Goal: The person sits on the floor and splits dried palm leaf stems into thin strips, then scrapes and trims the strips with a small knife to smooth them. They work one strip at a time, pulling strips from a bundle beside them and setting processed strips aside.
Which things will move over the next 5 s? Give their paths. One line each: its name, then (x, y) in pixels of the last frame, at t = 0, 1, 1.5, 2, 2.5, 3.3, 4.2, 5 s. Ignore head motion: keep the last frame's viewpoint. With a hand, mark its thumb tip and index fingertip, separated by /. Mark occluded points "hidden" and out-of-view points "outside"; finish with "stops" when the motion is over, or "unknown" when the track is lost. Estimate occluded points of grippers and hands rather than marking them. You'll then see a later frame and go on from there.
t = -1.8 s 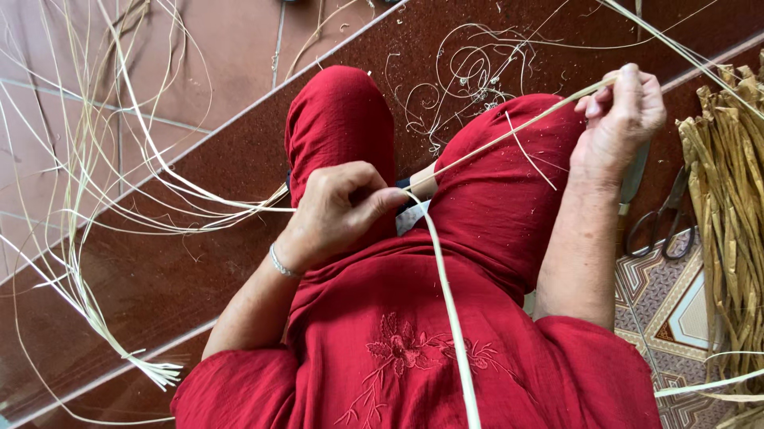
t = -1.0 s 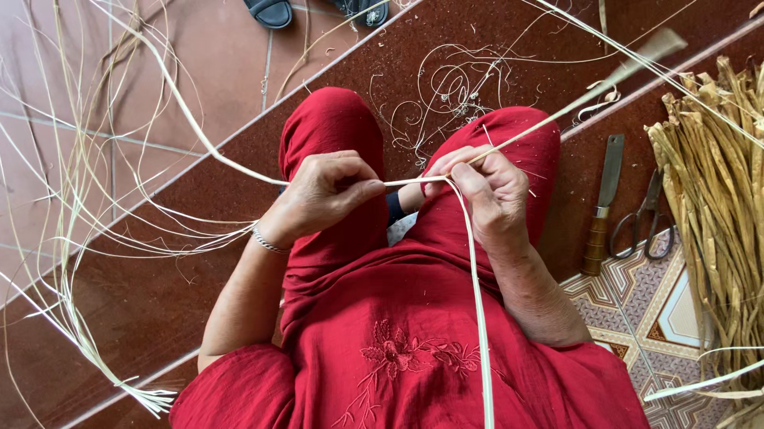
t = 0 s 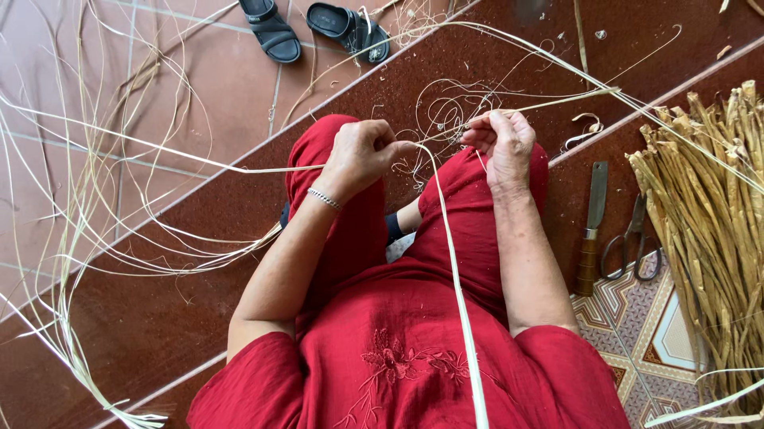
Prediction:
knife with wooden handle: (591, 230) (588, 224) (575, 220) (499, 213) (498, 240) (482, 247) hidden (545, 245)
long pale palm strip: (418, 144) (419, 140) (453, 151) (474, 190) (474, 212) (471, 228) (308, 419) (420, 262)
left hand: (413, 148)/(389, 146) (416, 143)/(402, 142) (447, 157)/(435, 160) (463, 193)/(456, 188) (464, 216)/(450, 208) (463, 228)/(445, 222) (291, 404)/(319, 398) (385, 269)/(383, 256)
right hand: (495, 109)/(488, 113) (568, 234)/(607, 214) (596, 213)/(571, 197) (522, 203)/(475, 181) (524, 226)/(470, 209) (507, 239)/(463, 225) outside (568, 258)/(521, 224)

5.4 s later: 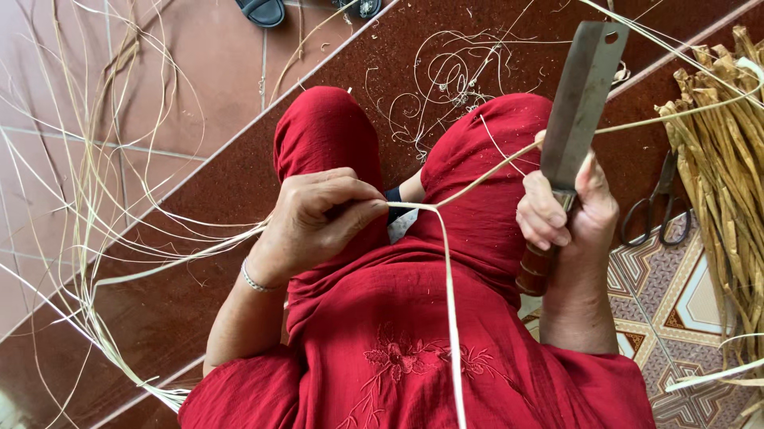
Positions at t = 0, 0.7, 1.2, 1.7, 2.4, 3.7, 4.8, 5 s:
knife with wooden handle: (566, 173) (567, 125) (465, 169) (470, 132) (477, 93) (478, 26) (475, 70) (470, 107)
long pale palm strip: (427, 207) (391, 158) (417, 142) (425, 117) (406, 86) (365, 44) (425, 34) (444, 74)
left hand: (380, 209)/(378, 204) (382, 161)/(363, 165) (412, 145)/(387, 149) (378, 132)/(376, 130) (381, 95)/(375, 93) (370, 41)/(368, 42) (410, 44)/(408, 39) (430, 83)/(424, 75)
right hand: (602, 161)/(543, 138) (596, 101)/(556, 95) (488, 162)/(435, 136) (495, 114)/(440, 106) (501, 63)/(453, 59) outside (501, 36)/(439, 23) (498, 82)/(441, 75)

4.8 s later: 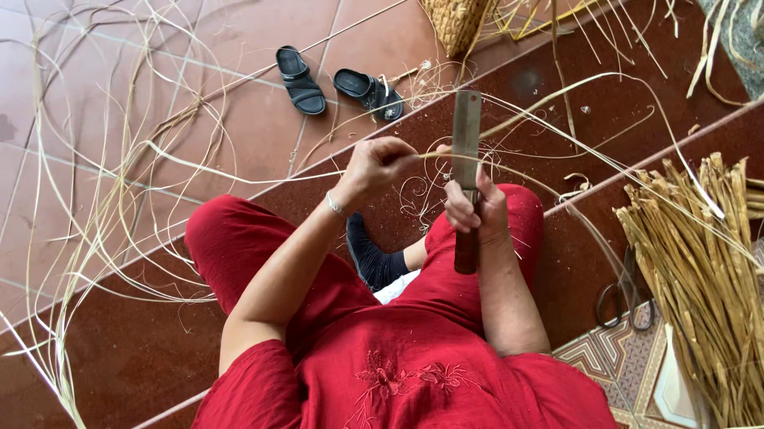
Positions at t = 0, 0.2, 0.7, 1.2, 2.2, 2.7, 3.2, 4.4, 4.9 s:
knife with wooden handle: (466, 185) (460, 211) (391, 418) (477, 402) (542, 231) (552, 226) (431, 238) (453, 195) (452, 183)
long pale palm strip: (430, 155) (443, 184) (418, 402) (414, 376) (414, 233) (385, 207) (416, 218) (383, 187) (375, 179)
left hand: (418, 159)/(417, 156) (432, 189)/(427, 183) (402, 405)/(393, 371) (361, 314)/(350, 287) (379, 222)/(374, 215) (382, 209)/(376, 204) (406, 217)/(399, 213) (372, 187)/(373, 186) (376, 178)/(374, 176)
right hand: (485, 165)/(441, 150) (482, 196)/(440, 184) (477, 392)/(431, 398) (510, 391)/(451, 384) (568, 219)/(533, 187) (581, 219)/(537, 174) (451, 227)/(419, 217) (463, 172)/(433, 170) (460, 149)/(433, 150)

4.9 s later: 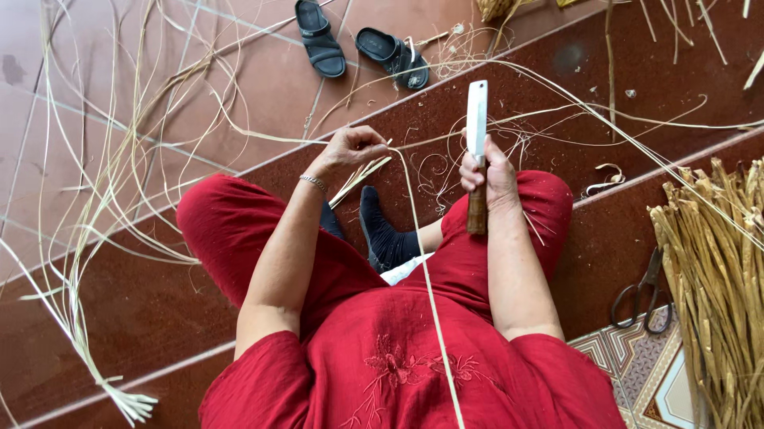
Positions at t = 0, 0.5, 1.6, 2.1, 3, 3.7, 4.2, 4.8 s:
knife with wooden handle: (476, 160) (487, 153) hidden (578, 331) (538, 213) (482, 251) (489, 215) (487, 187)
long pale palm strip: (394, 149) (390, 134) (330, 330) (454, 336) (426, 229) (438, 216) (436, 195) (413, 177)
left hand: (395, 148)/(394, 146) (386, 134)/(388, 136) outside/(429, 407) (398, 287)/(391, 271) (398, 214)/(392, 207) (431, 215)/(424, 211) (389, 186)/(387, 182) (397, 179)/(398, 175)
right hand: (489, 123)/(460, 122) (504, 123)/(468, 113) outside (605, 335)/(524, 309) (570, 198)/(524, 175) (511, 243)/(454, 211) (513, 208)/(466, 190) (506, 167)/(472, 158)

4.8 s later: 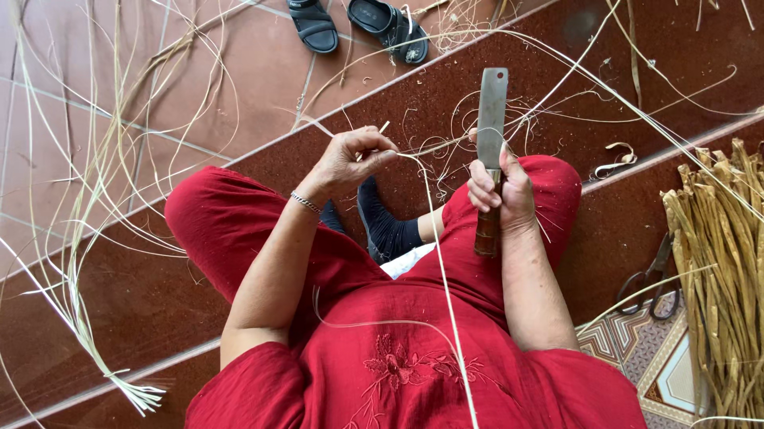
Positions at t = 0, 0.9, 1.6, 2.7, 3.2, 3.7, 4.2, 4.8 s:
knife with wooden handle: (489, 164) (505, 143) (443, 155) (460, 119) (465, 113) (469, 108) (441, 136) (440, 136)
long pale palm strip: (411, 156) (389, 136) (412, 135) (392, 107) (383, 103) (382, 82) (415, 101) (428, 101)
left hand: (394, 158)/(395, 155) (385, 140)/(385, 137) (402, 138)/(401, 140) (404, 104)/(398, 100) (392, 103)/(385, 103) (371, 77)/(369, 73) (416, 97)/(410, 97) (418, 100)/(415, 96)
right hand: (510, 143)/(473, 134) (524, 122)/(481, 105) (452, 135)/(423, 131) (457, 67)/(428, 71) (465, 53)/(440, 60) (475, 45)/(446, 58) (448, 94)/(408, 93) (447, 106)/(413, 100)

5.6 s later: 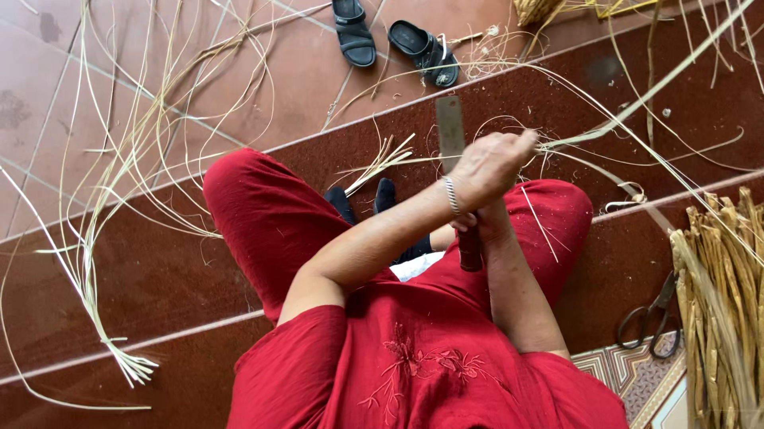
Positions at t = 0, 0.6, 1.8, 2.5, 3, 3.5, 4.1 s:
knife with wooden handle: (455, 170) (412, 196) (672, 307) (597, 254) (483, 235) (536, 260) (530, 257)
long pale palm strip: (540, 145) (655, 152) (511, 150) (516, 178) (460, 228) (508, 153) (475, 195)
left hand: (516, 150)/(527, 139) (629, 153)/(633, 151) (364, 92)/(350, 75) (212, 194)/(202, 148) (416, 224)/(427, 215) (232, 188)/(240, 182) (260, 216)/(262, 173)
right hand: (470, 164)/(444, 174) (416, 165)/(408, 169) (679, 346)/(707, 265) (635, 250)/(574, 225) (515, 224)/(458, 202) (570, 252)/(533, 219) (560, 254)/(518, 219)

